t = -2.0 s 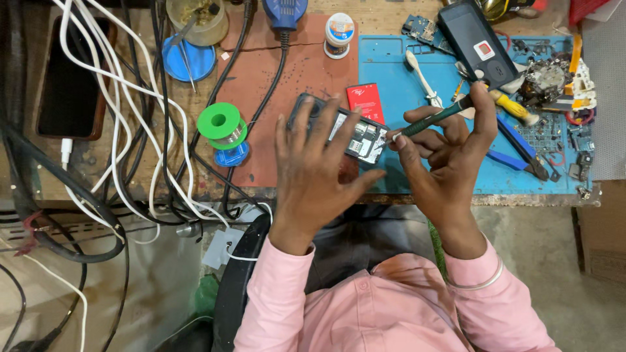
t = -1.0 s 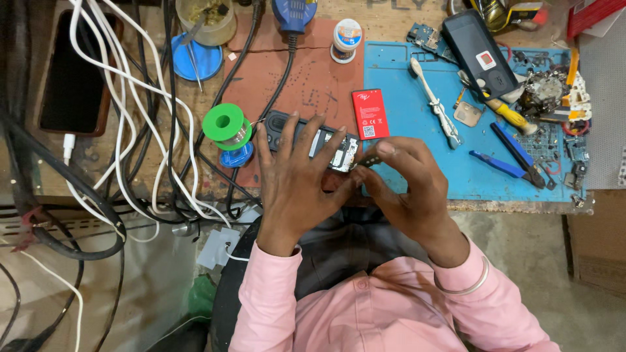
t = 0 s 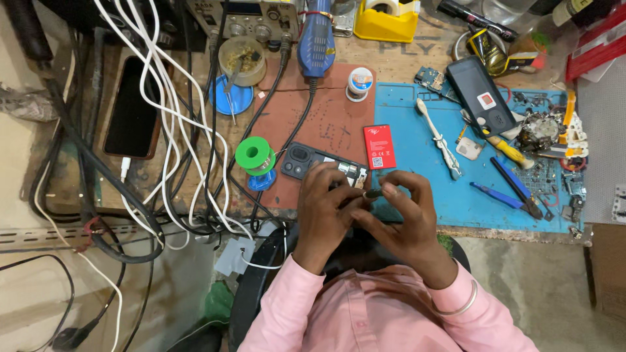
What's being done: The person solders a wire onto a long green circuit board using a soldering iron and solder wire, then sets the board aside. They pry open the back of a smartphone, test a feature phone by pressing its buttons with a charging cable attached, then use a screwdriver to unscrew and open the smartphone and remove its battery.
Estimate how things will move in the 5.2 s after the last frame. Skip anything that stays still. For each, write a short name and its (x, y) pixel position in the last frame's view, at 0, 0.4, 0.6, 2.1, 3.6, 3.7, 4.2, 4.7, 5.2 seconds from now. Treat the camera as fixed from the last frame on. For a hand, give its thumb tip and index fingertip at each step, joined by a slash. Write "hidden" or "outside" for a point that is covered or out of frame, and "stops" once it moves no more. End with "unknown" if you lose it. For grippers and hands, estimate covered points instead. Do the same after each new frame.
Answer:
green precision screwdriver: (375, 194) (376, 190) (376, 190) (434, 185) (371, 148) (372, 149) (368, 152) (368, 149) (358, 155)
green solder wire spool on blue base: (255, 159) (255, 159) (255, 159) (255, 159) (255, 159) (255, 159) (247, 159) (253, 144) (253, 144)
left hand: (365, 200)/(360, 191) (366, 201)/(365, 186) (371, 198)/(361, 187) (365, 195)/(362, 186) (357, 209)/(321, 154) (355, 208)/(322, 155) (276, 185)/(249, 164) (293, 170)/(277, 154) (350, 176)/(351, 154)
right hand: (363, 202)/(390, 183) (368, 214)/(394, 179) (364, 204)/(390, 174) (412, 192)/(479, 174) (365, 164)/(389, 135) (365, 164)/(387, 137) (366, 162)/(382, 139) (362, 158)/(383, 135) (356, 165)/(368, 139)

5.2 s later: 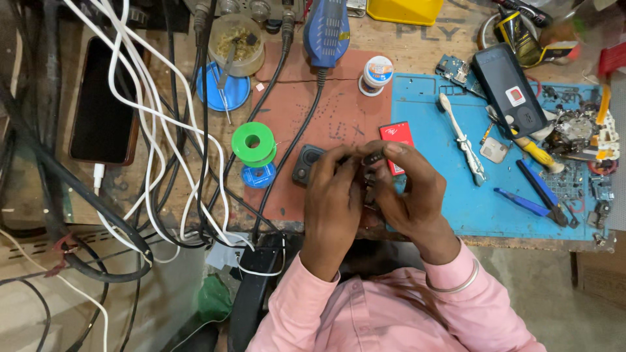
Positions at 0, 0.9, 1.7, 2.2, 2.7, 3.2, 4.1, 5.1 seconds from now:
green precision screwdriver: (373, 158) (375, 159) (395, 146) (475, 148) (495, 146) (389, 179) (378, 184) (363, 190)
left hand: (359, 177)/(361, 153) (358, 181)/(363, 152) (365, 178)/(349, 147) (369, 150)/(368, 143) (402, 103)/(403, 89) (344, 210)/(333, 177) (345, 211)/(338, 181) (348, 208)/(344, 189)
right hand: (368, 167)/(388, 143) (371, 171)/(398, 146) (379, 162)/(426, 136) (445, 152)/(531, 151) (477, 147)/(566, 156) (373, 191)/(420, 164) (371, 192)/(398, 176) (360, 208)/(383, 182)

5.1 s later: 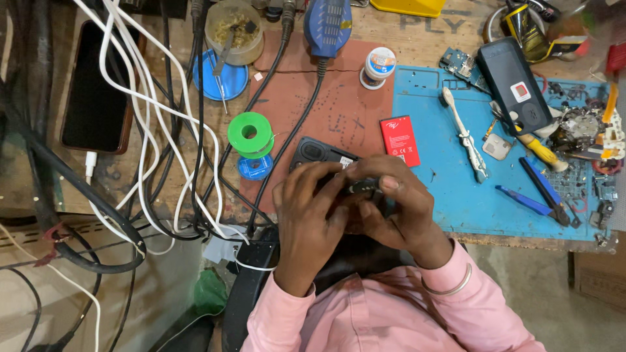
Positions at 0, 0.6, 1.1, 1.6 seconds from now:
green precision screwdriver: (362, 186) (365, 187) (383, 172) (442, 162)
left hand: (347, 204)/(343, 184) (353, 195)/(341, 185) (356, 198)/(335, 174) (350, 192)/(346, 181)
right hand: (358, 204)/(383, 177) (351, 198)/(386, 174) (366, 187)/(412, 160) (412, 174)/(474, 139)

